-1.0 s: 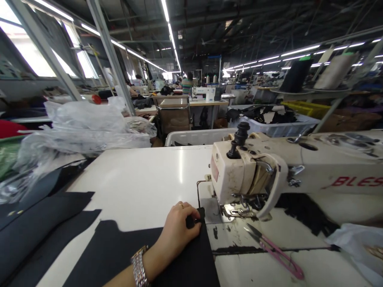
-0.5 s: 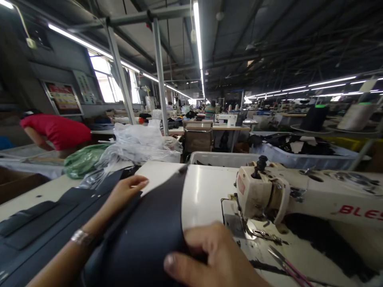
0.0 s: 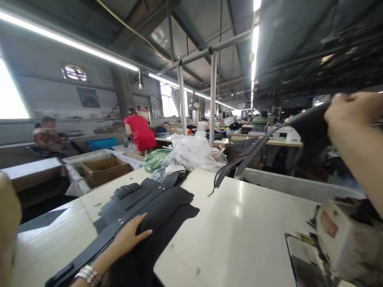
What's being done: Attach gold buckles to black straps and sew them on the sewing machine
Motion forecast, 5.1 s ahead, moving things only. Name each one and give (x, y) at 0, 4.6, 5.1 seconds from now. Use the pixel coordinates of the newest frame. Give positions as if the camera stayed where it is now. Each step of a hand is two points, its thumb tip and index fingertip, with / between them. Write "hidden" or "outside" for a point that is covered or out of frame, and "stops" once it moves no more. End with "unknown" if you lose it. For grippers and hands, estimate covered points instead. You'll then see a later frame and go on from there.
black fabric panel: (153, 223) (242, 277) (259, 281)
left hand: (150, 227)/(146, 213) outside unknown

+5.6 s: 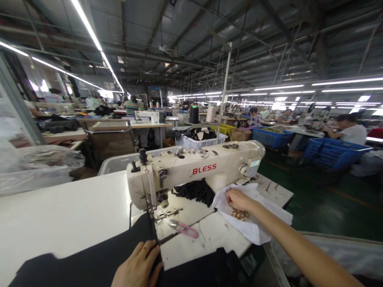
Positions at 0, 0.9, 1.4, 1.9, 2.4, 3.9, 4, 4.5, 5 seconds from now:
gold buckle: hidden (159, 260) (160, 255) (154, 246) (150, 242) (149, 240) (149, 240) (149, 241) (149, 243)
right hand: (225, 203)/(227, 202) (162, 259)/(160, 257) (177, 229)/(174, 230) (198, 198)/(198, 201) (160, 235)/(155, 238) (152, 242)/(153, 242) (152, 241)/(153, 243) (150, 245)/(154, 242) (151, 243)/(150, 243)

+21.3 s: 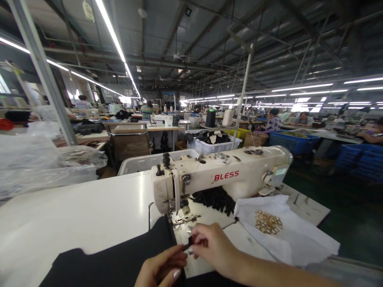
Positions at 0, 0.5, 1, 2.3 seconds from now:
short black strap: (187, 245) (181, 256) (181, 256) (165, 243)
right hand: (192, 246)/(189, 244) (237, 224)/(230, 225) (257, 219)/(258, 222) (173, 240)/(171, 234)

